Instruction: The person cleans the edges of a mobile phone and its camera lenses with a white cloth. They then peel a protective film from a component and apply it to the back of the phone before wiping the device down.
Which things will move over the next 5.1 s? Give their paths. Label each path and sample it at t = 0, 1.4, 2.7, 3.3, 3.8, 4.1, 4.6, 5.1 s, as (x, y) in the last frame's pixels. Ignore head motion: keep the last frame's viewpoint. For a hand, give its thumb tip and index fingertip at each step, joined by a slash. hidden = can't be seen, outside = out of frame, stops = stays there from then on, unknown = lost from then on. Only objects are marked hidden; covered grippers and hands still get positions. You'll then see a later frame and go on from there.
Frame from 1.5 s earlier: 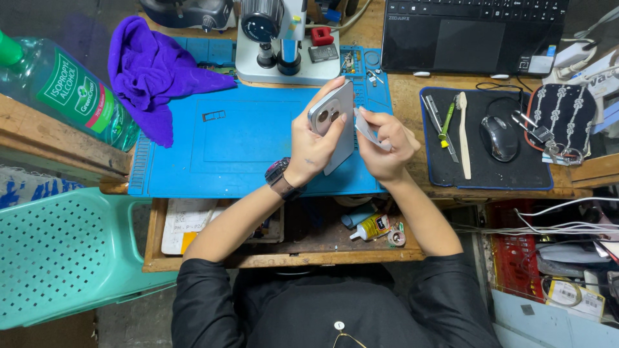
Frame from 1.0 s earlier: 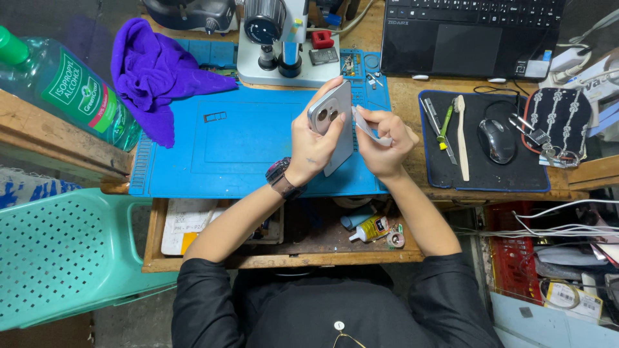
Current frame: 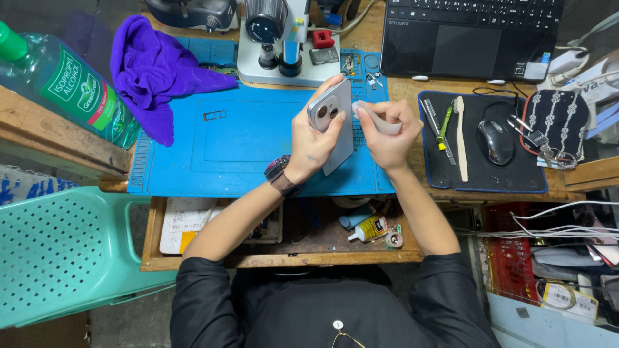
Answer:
silver smartphone: (335, 124) (338, 162) (339, 166) (327, 156) (329, 154) (311, 155) stops
thin white plastic card: (378, 120) (371, 174) (375, 168) (412, 115) (367, 114) (374, 119) (365, 159) (375, 164)
left hand: (342, 114)/(339, 77) (356, 157)/(372, 125) (357, 158)/(367, 128) (344, 159)/(338, 126) (326, 157)/(347, 136) (286, 165)/(302, 146) (298, 152)/(300, 134) (300, 154)/(305, 131)
right hand: (361, 108)/(385, 124) (363, 157)/(370, 151) (360, 157)/(371, 149) (384, 118)/(402, 103) (358, 126)/(369, 85) (362, 121)/(364, 112) (361, 147)/(363, 139) (361, 150)/(372, 150)

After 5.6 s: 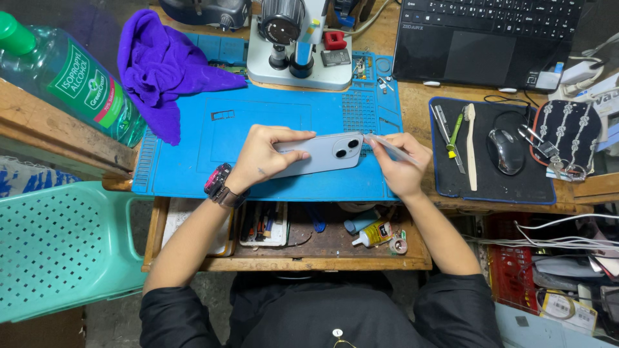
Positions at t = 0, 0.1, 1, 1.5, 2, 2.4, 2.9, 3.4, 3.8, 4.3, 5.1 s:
silver smartphone: (315, 155) (315, 155) (316, 155) (318, 156) (318, 159) (317, 161) (317, 166) stops
thin white plastic card: (393, 151) (392, 150) (386, 145) (390, 140) (398, 150) (398, 182) (380, 190) (380, 191) (381, 190) (398, 176) (377, 191)
left hand: (307, 156)/(313, 134) (307, 156)/(312, 134) (310, 155)/(313, 136) (309, 155)/(315, 136) (324, 161)/(332, 133) (360, 167)/(351, 148) stops
right hand: (373, 140)/(378, 142) (373, 139)/(378, 142) (370, 133)/(374, 135) (370, 132)/(375, 134) (377, 146)/(379, 135) (379, 169)/(383, 159) (368, 177)/(376, 166) (368, 177)/(375, 166) (368, 174)/(374, 165) (379, 162)/(382, 158) (369, 175)/(372, 163)

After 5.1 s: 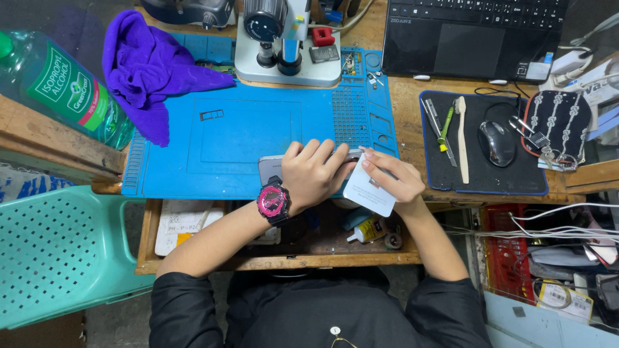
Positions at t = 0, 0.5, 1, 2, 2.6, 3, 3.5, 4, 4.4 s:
silver smartphone: (311, 167) (311, 168) (311, 167) (311, 168) (313, 169) (314, 166) (326, 148) (312, 146) (308, 158)
thin white plastic card: (370, 187) (368, 188) (370, 186) (383, 176) (384, 181) (398, 165) (423, 158) (371, 162) (357, 161)
left hand: (352, 162)/(346, 146) (353, 162)/(345, 147) (354, 161)/(346, 147) (353, 162)/(345, 147) (356, 163)/(348, 147) (357, 161)/(347, 146) (326, 122)/(312, 121) (303, 138)/(289, 128) (319, 166)/(320, 136)
right hand: (362, 172)/(365, 159) (362, 171)/(366, 161) (362, 171)/(367, 160) (367, 164)/(370, 155) (368, 169)/(373, 155) (373, 157)/(375, 152) (402, 156)/(401, 140) (349, 156)/(347, 153) (344, 159)/(343, 154)

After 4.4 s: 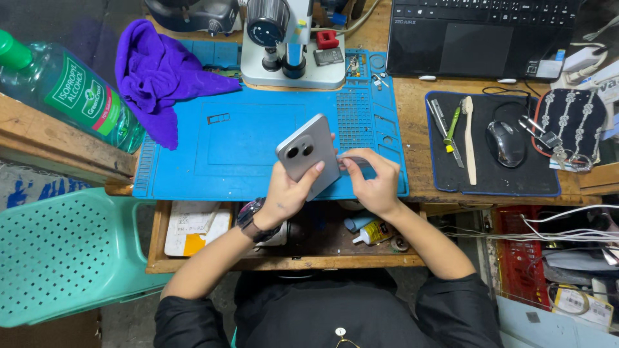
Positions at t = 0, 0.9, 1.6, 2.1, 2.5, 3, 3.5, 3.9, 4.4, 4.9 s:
silver smartphone: (310, 158) (294, 156) (296, 163) (286, 153) (293, 155) (298, 162) (308, 167) (312, 183) (317, 187) (318, 186)
thin white plastic card: (360, 160) (390, 160) (364, 168) (369, 165) (367, 170) (368, 169) (354, 174) (359, 187) stops
left hand: (322, 165)/(323, 136) (307, 160)/(306, 134) (313, 167)/(318, 145) (301, 155)/(296, 129) (307, 160)/(304, 134) (313, 166)/(313, 142) (320, 175)/(312, 143) (324, 186)/(328, 153) (327, 187)/(330, 157) (329, 185)/(330, 156)
right hand: (347, 158)/(346, 153) (370, 169)/(383, 141) (347, 171)/(365, 161) (349, 169)/(356, 157) (347, 162)/(355, 157) (352, 167)/(365, 162) (340, 161)/(340, 154) (342, 168)/(344, 159) (347, 168)/(351, 162) (343, 167)/(349, 161)

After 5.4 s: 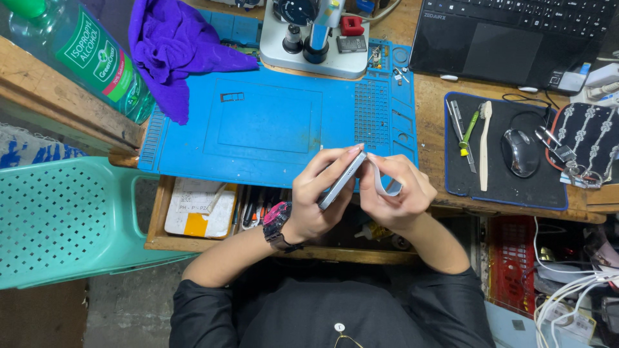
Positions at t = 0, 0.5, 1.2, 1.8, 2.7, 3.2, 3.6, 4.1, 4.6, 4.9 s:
silver smartphone: (342, 180) (339, 177) (341, 173) (341, 169) (340, 165) (338, 162) (344, 171) (348, 177) stops
thin white plastic card: (385, 182) (386, 177) (387, 170) (388, 165) (390, 155) (388, 159) (400, 181) (389, 202) (404, 201) (412, 191)
left hand: (351, 177)/(357, 149) (358, 175)/(355, 146) (359, 172)/(357, 142) (361, 171)/(356, 139) (357, 165)/(355, 135) (356, 164)/(355, 134) (362, 173)/(364, 143) (364, 182)/(370, 155) stops
right hand: (369, 159)/(373, 154) (367, 157)/(373, 155) (365, 153)/(374, 152) (367, 150)/(375, 151) (366, 145)/(371, 145) (366, 147)/(372, 145) (372, 153)/(381, 151) (382, 169)/(384, 165) (383, 170)/(389, 167) (385, 169)/(392, 164)

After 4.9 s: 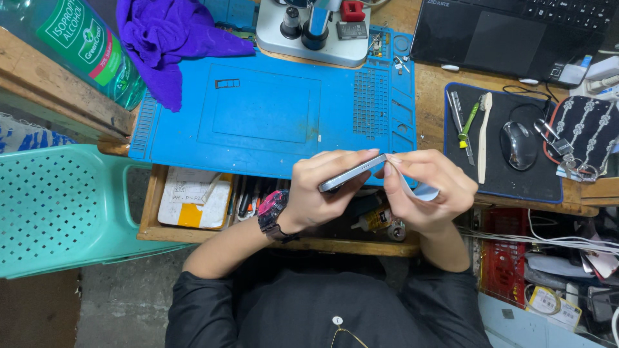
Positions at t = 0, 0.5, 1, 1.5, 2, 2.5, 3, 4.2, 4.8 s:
silver smartphone: (352, 173) (353, 172) (354, 171) (364, 173) (352, 228) (326, 168) (350, 141) (349, 152) (342, 155)
thin white plastic card: (414, 186) (418, 184) (416, 181) (425, 194) (429, 182) (393, 160) (415, 156) (415, 181) (381, 179)
left hand: (367, 175)/(375, 150) (368, 175)/(376, 150) (367, 171)/(375, 148) (378, 184)/(387, 163) (378, 229)/(390, 189) (338, 176)/(352, 139) (325, 140)/(329, 119) (348, 157)/(362, 136) (353, 155)/(362, 136)
right hand: (387, 162)/(394, 157) (391, 162)/(394, 160) (388, 160)/(395, 156) (395, 164)/(408, 165) (409, 187)/(426, 184) (377, 156)/(391, 157) (404, 147)/(418, 150) (387, 155)/(396, 152) (365, 150)/(371, 147)

